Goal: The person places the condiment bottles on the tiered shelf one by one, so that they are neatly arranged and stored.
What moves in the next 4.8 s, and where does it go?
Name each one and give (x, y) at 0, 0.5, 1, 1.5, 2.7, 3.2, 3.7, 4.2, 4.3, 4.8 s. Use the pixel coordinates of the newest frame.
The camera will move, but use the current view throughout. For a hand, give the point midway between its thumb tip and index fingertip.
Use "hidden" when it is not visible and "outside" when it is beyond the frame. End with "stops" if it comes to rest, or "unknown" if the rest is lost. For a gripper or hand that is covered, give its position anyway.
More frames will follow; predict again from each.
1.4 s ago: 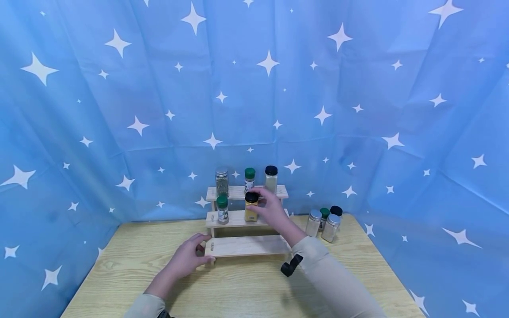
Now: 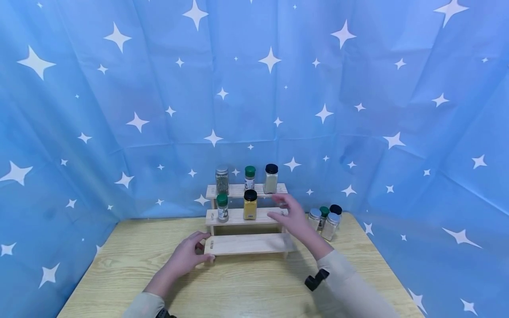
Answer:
silver-lidded jar of pale spice: (331, 227) (331, 227) (331, 227) (330, 227) (314, 218) (294, 208) (280, 206) (273, 205) stops
right hand: (276, 204) (325, 209) (336, 216) (336, 221) (319, 213) (298, 202) (284, 200) (277, 200) (276, 200) (283, 200)

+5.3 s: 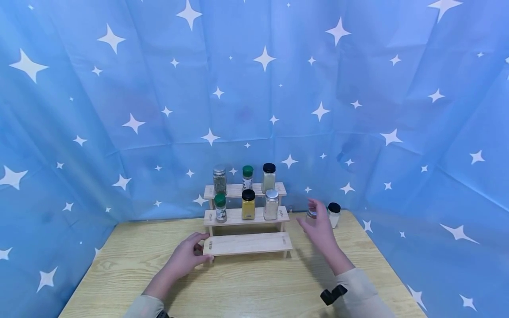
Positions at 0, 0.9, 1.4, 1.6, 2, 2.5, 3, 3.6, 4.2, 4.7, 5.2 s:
silver-lidded jar of beige spice: (311, 217) (310, 221) (310, 223) (310, 224) (310, 224) (308, 223) (295, 225) (267, 229) (241, 232) (228, 235) (222, 237)
right hand: (310, 208) (317, 213) (316, 216) (315, 218) (314, 219) (311, 217) (297, 220) (268, 223) (241, 227) (228, 229) (222, 231)

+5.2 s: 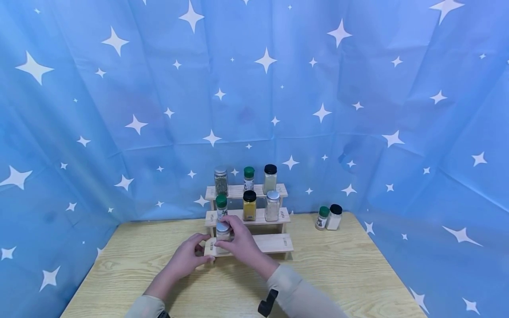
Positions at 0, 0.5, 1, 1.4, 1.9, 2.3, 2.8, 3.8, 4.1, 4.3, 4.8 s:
green-capped spice bottle: (322, 218) (322, 218) (322, 218) (322, 218) (322, 218) (322, 218) (324, 217) (321, 220) (317, 223) (311, 228) (301, 231)
right hand: (223, 232) (222, 232) (229, 230) (253, 235) (289, 226) (317, 218) (326, 211) (325, 213) (322, 216) (315, 220) (305, 222)

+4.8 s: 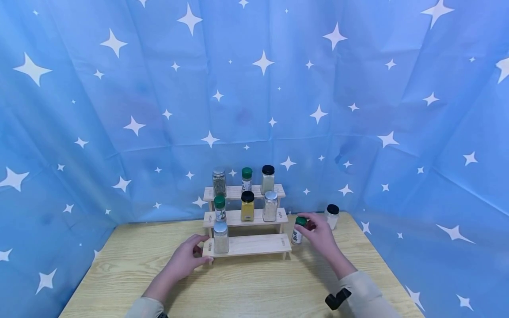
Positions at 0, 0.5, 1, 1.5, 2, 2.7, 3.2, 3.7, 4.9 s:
green-capped spice bottle: (299, 231) (285, 232) (266, 234) (252, 235) (248, 237) stops
right hand: (302, 222) (288, 223) (268, 225) (253, 227) (248, 229) (253, 232) (277, 227) (323, 217) (338, 211)

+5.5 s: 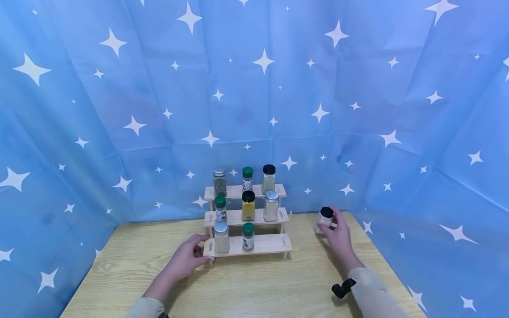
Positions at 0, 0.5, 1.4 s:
black-lidded jar of white powder: (324, 220) (310, 223) (276, 234)
right hand: (330, 214) (314, 219) (279, 230)

